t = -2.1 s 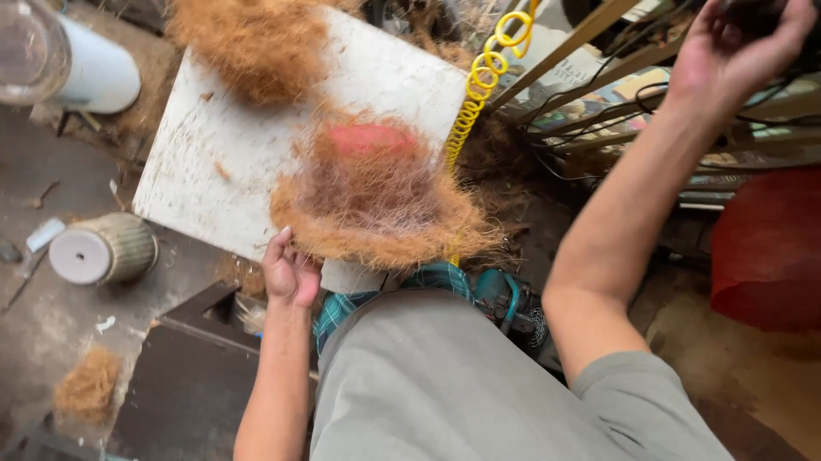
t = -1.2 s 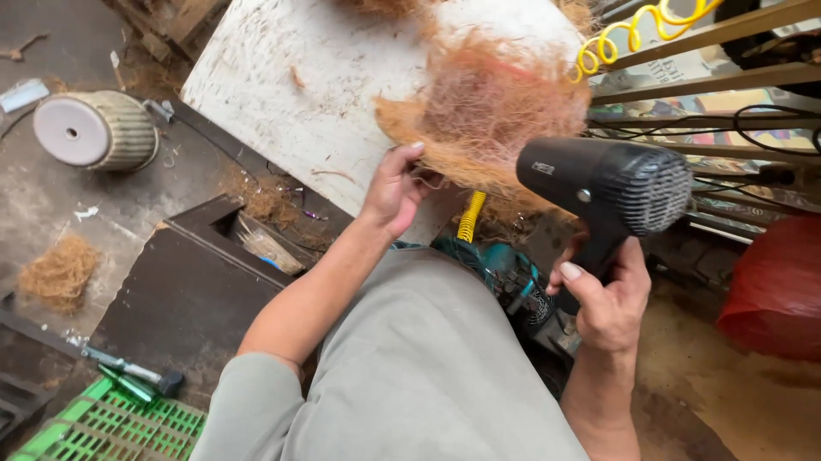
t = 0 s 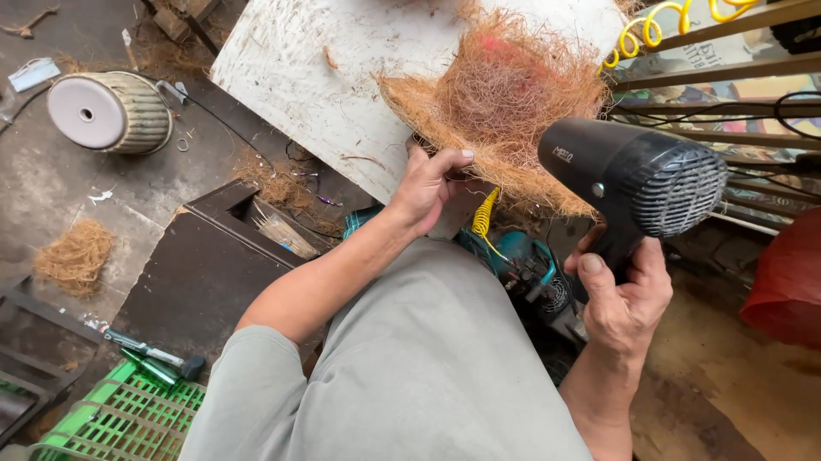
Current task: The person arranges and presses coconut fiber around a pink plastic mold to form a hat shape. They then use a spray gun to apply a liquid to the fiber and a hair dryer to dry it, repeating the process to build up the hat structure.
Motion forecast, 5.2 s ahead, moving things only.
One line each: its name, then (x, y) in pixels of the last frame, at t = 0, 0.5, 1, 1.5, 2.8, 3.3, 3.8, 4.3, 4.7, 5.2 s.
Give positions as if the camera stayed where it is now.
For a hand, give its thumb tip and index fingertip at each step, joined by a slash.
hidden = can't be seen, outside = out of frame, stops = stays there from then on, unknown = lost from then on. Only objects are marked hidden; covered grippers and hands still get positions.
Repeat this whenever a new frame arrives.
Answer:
coconut fiber hat on pink mold: (505, 113) (509, 113) (503, 112) (499, 111) (489, 100) (479, 97) (466, 94) stops
black hair dryer: (634, 182) (603, 163) (607, 156) (618, 140) (641, 164) (642, 156) (637, 143) (637, 132) stops
left hand: (470, 159)/(444, 147) (481, 166)/(442, 140) (479, 167)/(442, 137) (478, 166)/(442, 135) (411, 117)/(416, 114) (381, 103)/(395, 101) (359, 86)/(377, 87) stops
right hand: (582, 254)/(587, 242) (561, 238)/(566, 227) (564, 232)/(575, 202) (574, 220)/(585, 185) (615, 227)/(613, 201) (623, 215)/(614, 192) (628, 198)/(609, 178) (630, 183)/(606, 162) (633, 178)/(606, 157) (633, 176)/(607, 156)

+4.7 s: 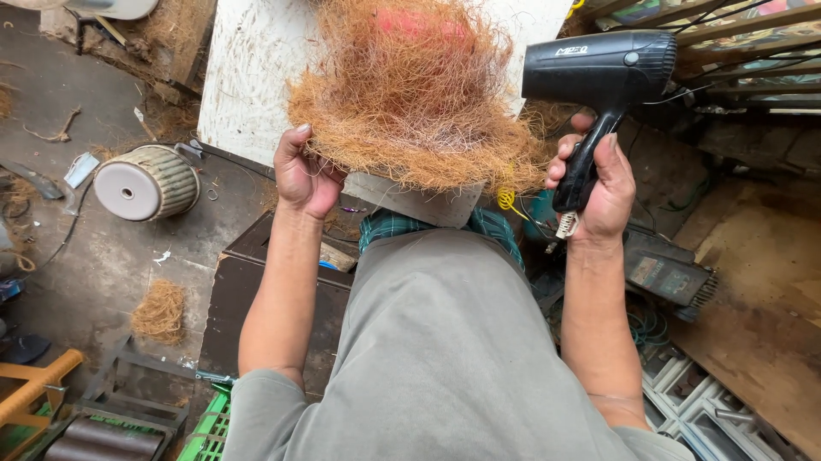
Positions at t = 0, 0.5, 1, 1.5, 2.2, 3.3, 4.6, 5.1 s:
coconut fiber hat on pink mold: (413, 92) (414, 92) (417, 93) (415, 93) (411, 92) (411, 90) (444, 99) (430, 105)
black hair dryer: (602, 79) (603, 77) (600, 75) (582, 93) (538, 126) (461, 109) (431, 110) (528, 127)
left hand: (308, 123)/(327, 117) (309, 121)/(327, 116) (310, 126)/(328, 119) (312, 129)/(329, 121) (316, 127)/(333, 121) (353, 139)/(365, 127) (388, 150)/(350, 127) (355, 143)/(362, 129)
right hand: (609, 135)/(577, 118) (610, 133)/(579, 116) (605, 134)/(575, 116) (588, 162)/(568, 138) (546, 200)/(532, 169) (479, 186)/(474, 168) (462, 187)/(459, 139) (546, 204)/(535, 180)

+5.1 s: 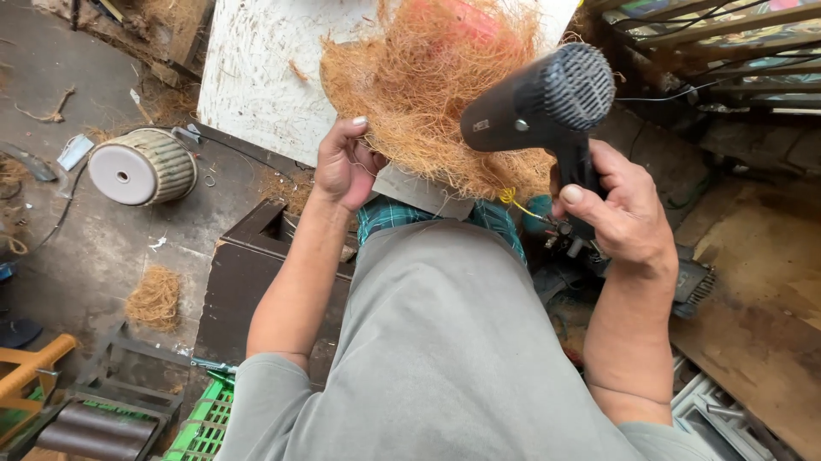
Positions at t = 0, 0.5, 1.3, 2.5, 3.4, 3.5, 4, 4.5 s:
coconut fiber hat on pink mold: (439, 87) (427, 79) (425, 72) (424, 80) (422, 77) (420, 76) (422, 72) (423, 70)
black hair dryer: (544, 108) (570, 111) (561, 103) (613, 53) (547, 101) (557, 101) (578, 96) (514, 86)
left hand: (361, 125)/(368, 110) (325, 99)/(344, 91) (319, 99)/(337, 94) (313, 104)/(330, 94) (314, 102)/(331, 92) (314, 101)/(331, 92) (313, 98)/(332, 90) (356, 110)/(371, 98)
right hand: (560, 188)/(548, 164) (581, 186)/(568, 158) (571, 183)/(558, 146) (612, 120)/(591, 95) (555, 177)/(543, 159) (565, 177)/(552, 161) (579, 173)/(571, 143) (522, 173)/(519, 145)

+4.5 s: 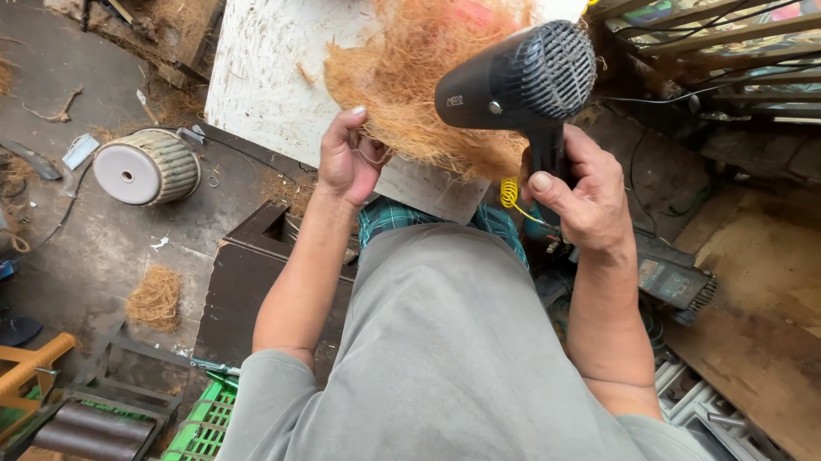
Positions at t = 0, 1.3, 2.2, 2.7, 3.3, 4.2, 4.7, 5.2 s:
coconut fiber hat on pink mold: (430, 74) (437, 79) (464, 104) (472, 90) (484, 87) (514, 136) (545, 138) (545, 138)
black hair dryer: (521, 90) (617, 77) (551, 92) (636, 72) outside outside outside outside
left hand: (363, 112)/(379, 101) (327, 97)/(346, 92) (437, 147)/(415, 117) (448, 153)/(416, 118) (440, 143)/(387, 108) (452, 207)/(438, 163) (403, 158)/(366, 157) outside
right hand: (528, 175)/(524, 147) (608, 151)/(596, 126) (551, 177)/(554, 144) (614, 172)/(614, 127) outside outside outside outside

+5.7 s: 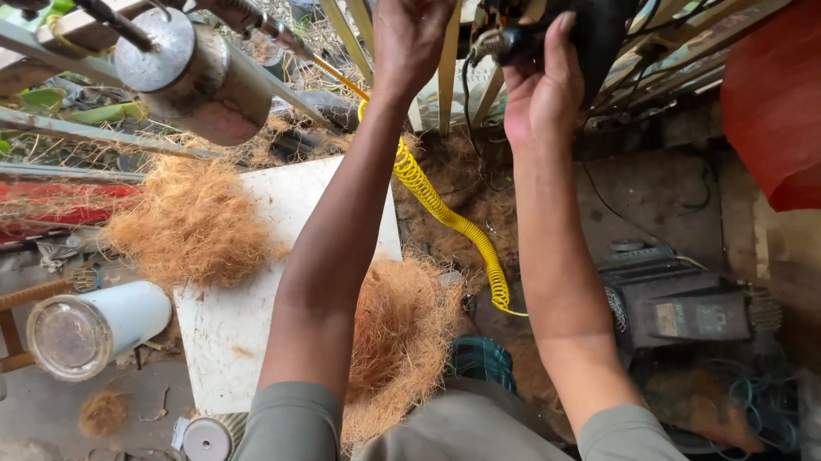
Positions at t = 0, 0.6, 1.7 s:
black hair dryer: (585, 38) (572, 27) hidden
right hand: (563, 26)/(553, 16) outside (485, 89)/(474, 88)

